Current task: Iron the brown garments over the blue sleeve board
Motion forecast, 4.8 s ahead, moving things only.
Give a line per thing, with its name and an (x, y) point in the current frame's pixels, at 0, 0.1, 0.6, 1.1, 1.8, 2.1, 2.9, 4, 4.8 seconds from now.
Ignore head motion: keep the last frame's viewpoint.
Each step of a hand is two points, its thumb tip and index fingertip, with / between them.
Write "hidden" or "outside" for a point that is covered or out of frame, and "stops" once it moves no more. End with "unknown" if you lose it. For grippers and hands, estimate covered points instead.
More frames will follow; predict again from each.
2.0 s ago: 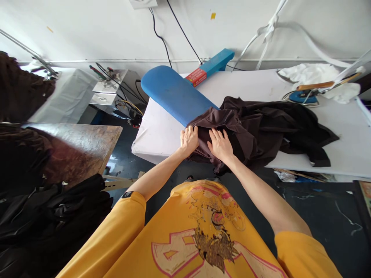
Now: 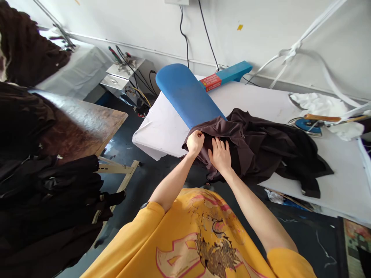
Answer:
dark brown garment: (253, 145) (253, 144) (245, 143) (245, 143) (245, 143) (247, 144) (247, 143) (258, 144) (264, 147)
left hand: (202, 135)/(203, 136) (201, 133)/(203, 134) (203, 129)/(204, 131) (204, 140)/(207, 136) (205, 141)/(208, 134) (204, 142)/(207, 133) (207, 141)/(210, 135) stops
right hand: (210, 149)/(212, 138) (210, 149)/(212, 138) (210, 149)/(212, 138) (209, 149)/(212, 138) (210, 150)/(212, 138) (209, 150)/(212, 138) (209, 150)/(212, 139) (225, 152)/(228, 142) (225, 153)/(229, 142)

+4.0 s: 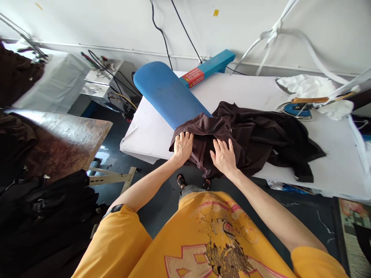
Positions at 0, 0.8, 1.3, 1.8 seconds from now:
dark brown garment: (243, 138) (250, 140) (251, 139) (247, 138)
left hand: (189, 141)/(192, 136) (190, 139)/(192, 133) (196, 141)/(201, 133) (183, 127)/(187, 127)

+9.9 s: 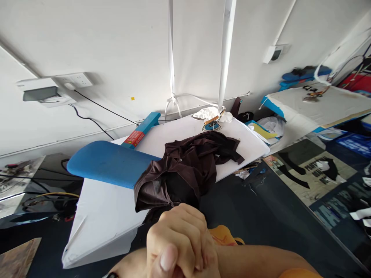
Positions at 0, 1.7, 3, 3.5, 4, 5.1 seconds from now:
left hand: (175, 251)/(179, 274) (214, 169)/(206, 190) unknown
right hand: (157, 249)/(169, 259) (177, 209)/(182, 208) unknown

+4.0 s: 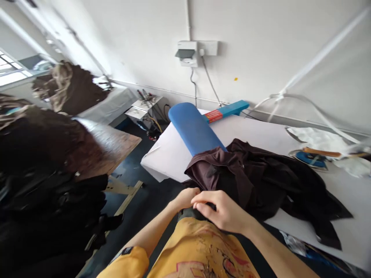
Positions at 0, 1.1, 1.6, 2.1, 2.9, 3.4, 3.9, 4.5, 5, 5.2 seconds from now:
dark brown garment: (258, 181) (258, 181) (258, 181) (258, 181) (258, 181) (258, 181) (258, 181) (249, 173) (260, 184) (260, 184)
right hand: (197, 206)/(189, 205) (166, 166)/(170, 165) (167, 165)/(169, 163) (164, 163)/(167, 160) (167, 165)/(172, 165) (171, 164)/(176, 168) unknown

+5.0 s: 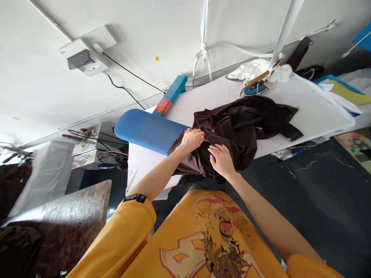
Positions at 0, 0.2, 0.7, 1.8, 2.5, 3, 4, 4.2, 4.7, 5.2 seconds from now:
left hand: (203, 137)/(202, 138) (203, 137)/(202, 139) (200, 140)/(201, 140) (188, 163)/(184, 152) (190, 163)/(189, 150) (184, 159)/(186, 148) stops

